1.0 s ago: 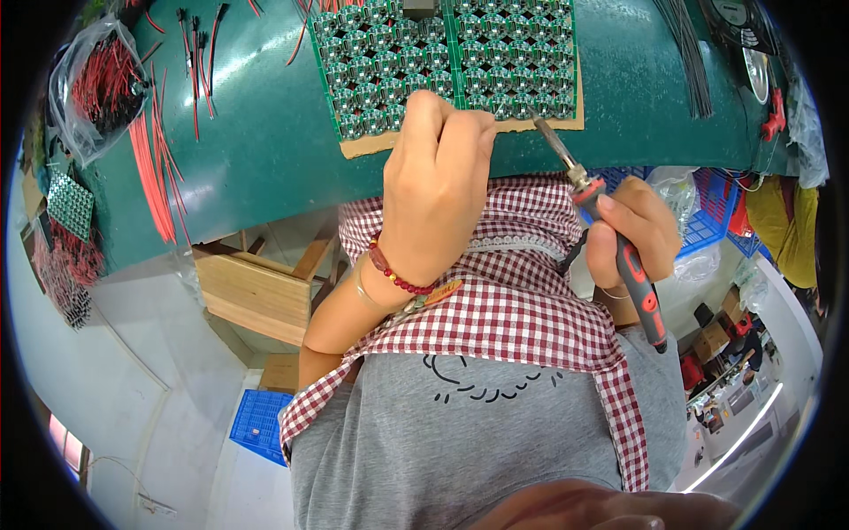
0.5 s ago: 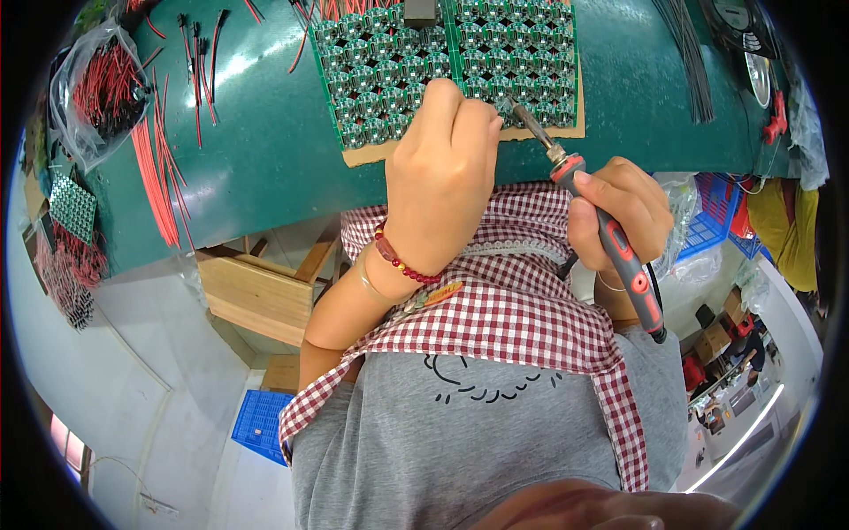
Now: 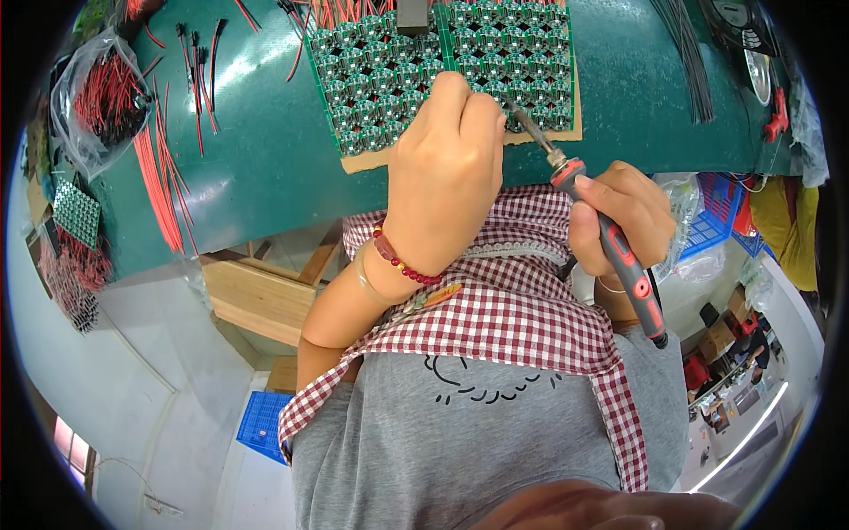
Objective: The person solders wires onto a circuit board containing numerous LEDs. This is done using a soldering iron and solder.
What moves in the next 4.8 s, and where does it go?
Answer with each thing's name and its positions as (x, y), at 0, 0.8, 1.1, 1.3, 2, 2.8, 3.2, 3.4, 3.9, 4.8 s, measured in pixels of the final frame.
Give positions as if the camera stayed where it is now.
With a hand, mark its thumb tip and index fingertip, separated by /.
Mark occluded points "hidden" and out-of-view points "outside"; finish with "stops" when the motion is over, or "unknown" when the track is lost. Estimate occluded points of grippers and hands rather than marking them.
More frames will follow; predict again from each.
red and gray soldering iron: (601, 219) (601, 219) (656, 191) (590, 197) (623, 192) (615, 188) (615, 193) (617, 195) (617, 194) (619, 202)
thin silver solder wire: hidden hidden (525, 167) (538, 205) (444, 157) (445, 147) (447, 144) (446, 145) (450, 142) (445, 138)
left hand: (492, 116)/(487, 119) (497, 110)/(491, 113) (521, 169)/(497, 169) (548, 208)/(510, 195) (427, 169)/(413, 185) (432, 158)/(414, 172) (432, 156)/(416, 169) (430, 156)/(415, 170) (432, 153)/(418, 166) (427, 149)/(416, 161)
right hand: (574, 200)/(582, 179) (572, 199)/(578, 176) (609, 197)/(632, 170) (549, 212)/(555, 200) (597, 170)/(603, 149) (587, 171)/(594, 155) (583, 166)/(591, 150) (587, 168)/(595, 152) (587, 164)/(595, 150) (588, 173)/(599, 157)

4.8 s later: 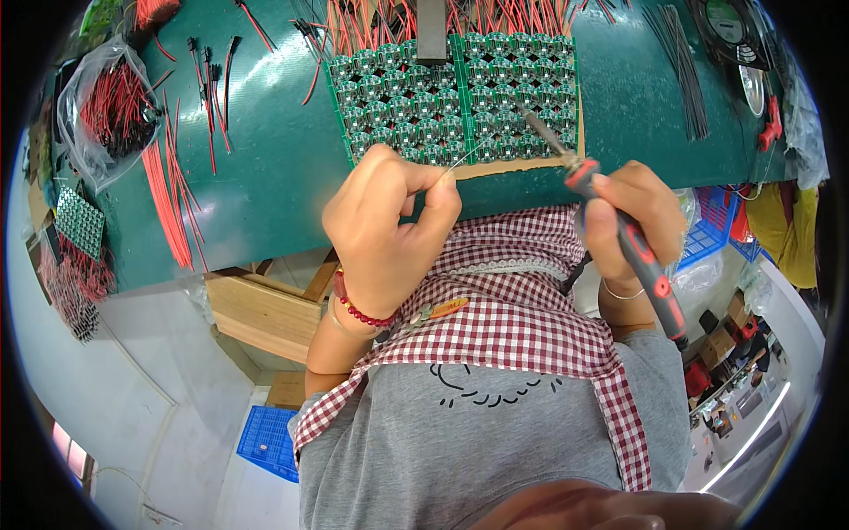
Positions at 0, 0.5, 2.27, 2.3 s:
red and gray soldering iron: (618, 223) (621, 191) (630, 193) (629, 191)
thin silver solder wire: (456, 164) (458, 138) (470, 110) (470, 109)
left hand: (439, 174)/(429, 187) (439, 151)/(430, 164) (442, 127)/(437, 138) (443, 125)/(440, 135)
right hand: (589, 196)/(599, 182) (592, 163)/(602, 148) (605, 166)/(616, 151) (603, 165)/(614, 150)

